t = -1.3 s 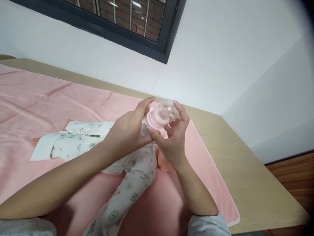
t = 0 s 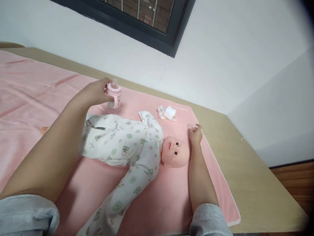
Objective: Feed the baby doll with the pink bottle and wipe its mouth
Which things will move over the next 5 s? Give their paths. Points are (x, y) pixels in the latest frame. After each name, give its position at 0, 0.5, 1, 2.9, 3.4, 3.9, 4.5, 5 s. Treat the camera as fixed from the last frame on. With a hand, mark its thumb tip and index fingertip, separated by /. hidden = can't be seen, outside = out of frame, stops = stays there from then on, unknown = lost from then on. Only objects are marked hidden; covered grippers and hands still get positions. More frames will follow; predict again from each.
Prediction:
pink baby bottle with handles: (113, 94) (111, 101) stops
baby doll in white patterned pajamas: (127, 141) (127, 141) (127, 141) (136, 150) (136, 151) (131, 150) (133, 149) (134, 151)
left hand: (115, 99)/(112, 86) (112, 104)/(111, 95) (113, 106)/(107, 96) unknown
right hand: (190, 129)/(196, 124) (187, 129)/(197, 125) (187, 128)/(197, 125) (169, 126)/(169, 128) unknown

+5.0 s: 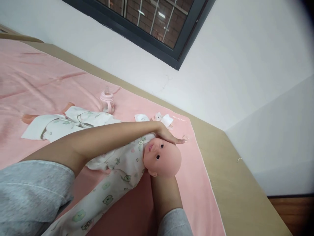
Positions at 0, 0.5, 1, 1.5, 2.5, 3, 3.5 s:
pink baby bottle with handles: (107, 100) (107, 100) (107, 100) (108, 101) (111, 92) (113, 94) (118, 99)
baby doll in white patterned pajamas: (120, 155) (114, 146) (109, 144) (112, 147) (115, 146) stops
left hand: (185, 144)/(180, 142) (171, 107)/(170, 92) (101, 81)/(89, 68) (109, 106)/(111, 98) (121, 92)/(121, 84) (122, 88)/(125, 89) (127, 108)/(134, 94)

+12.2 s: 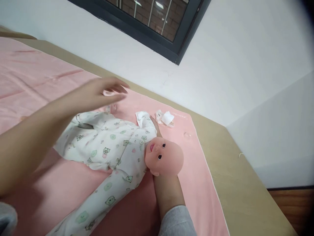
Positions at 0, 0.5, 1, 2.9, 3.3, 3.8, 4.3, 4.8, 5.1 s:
baby doll in white patterned pajamas: (112, 144) (123, 148) (124, 153) (130, 155) (119, 152) stops
white wipe: (167, 118) (167, 118) (167, 118) (167, 118) (167, 118) (171, 130) (164, 128) (154, 135) (156, 134)
left hand: (128, 97)/(128, 85) (175, 139)/(168, 142) (183, 146)/(175, 155) unknown
right hand: (140, 151)/(141, 149) (153, 154)/(157, 153) (150, 175)/(150, 171) (178, 125)/(174, 125) (173, 125)/(170, 123) (177, 126)/(176, 126) (171, 126)/(166, 125) (166, 131)/(161, 131) (166, 130)/(163, 122)

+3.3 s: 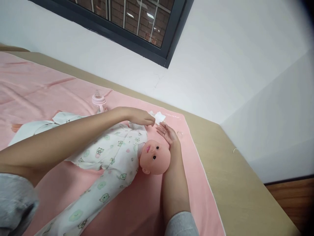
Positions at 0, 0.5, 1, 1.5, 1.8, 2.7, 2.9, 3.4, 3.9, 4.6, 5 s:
white wipe: (160, 118) (161, 129) (150, 126) (138, 132) (139, 131) (139, 126) (139, 121) (140, 147) (141, 149) (141, 147) (142, 144)
left hand: (152, 125)/(152, 128) (143, 123)/(146, 119) (142, 126)/(148, 113) (141, 138)/(141, 135) (140, 140)/(140, 138) (147, 130)/(149, 128) (145, 124)/(146, 123) (140, 147)/(134, 147) (140, 149)/(134, 145) (139, 148)/(133, 146) (139, 145)/(135, 143)
right hand: (165, 125)/(162, 123) (167, 125)/(166, 125) (157, 124)/(153, 124) (149, 127)/(144, 128) (149, 126)/(146, 120) (142, 121)/(148, 98) (148, 119)/(156, 99) (166, 129)/(167, 123) (164, 131)/(163, 129) (164, 132)/(162, 129) unknown

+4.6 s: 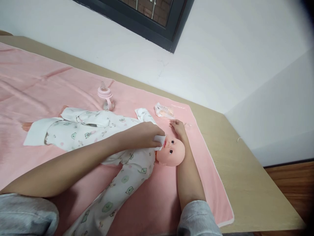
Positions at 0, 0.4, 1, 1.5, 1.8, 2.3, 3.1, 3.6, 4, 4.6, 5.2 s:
white wipe: (159, 142) (160, 139) (164, 134) (165, 133) (166, 130) (167, 137) (164, 137) (165, 140) (163, 140) (162, 135) (165, 133)
left hand: (156, 143)/(152, 141) (156, 139)/(152, 138) (159, 136)/(157, 141) (158, 135)/(163, 141) (158, 132)/(163, 139) (160, 138)/(159, 145) (158, 139)/(158, 145) (158, 143)/(153, 144) (158, 142)/(159, 145) (157, 138)/(157, 142) (151, 134)/(164, 139)

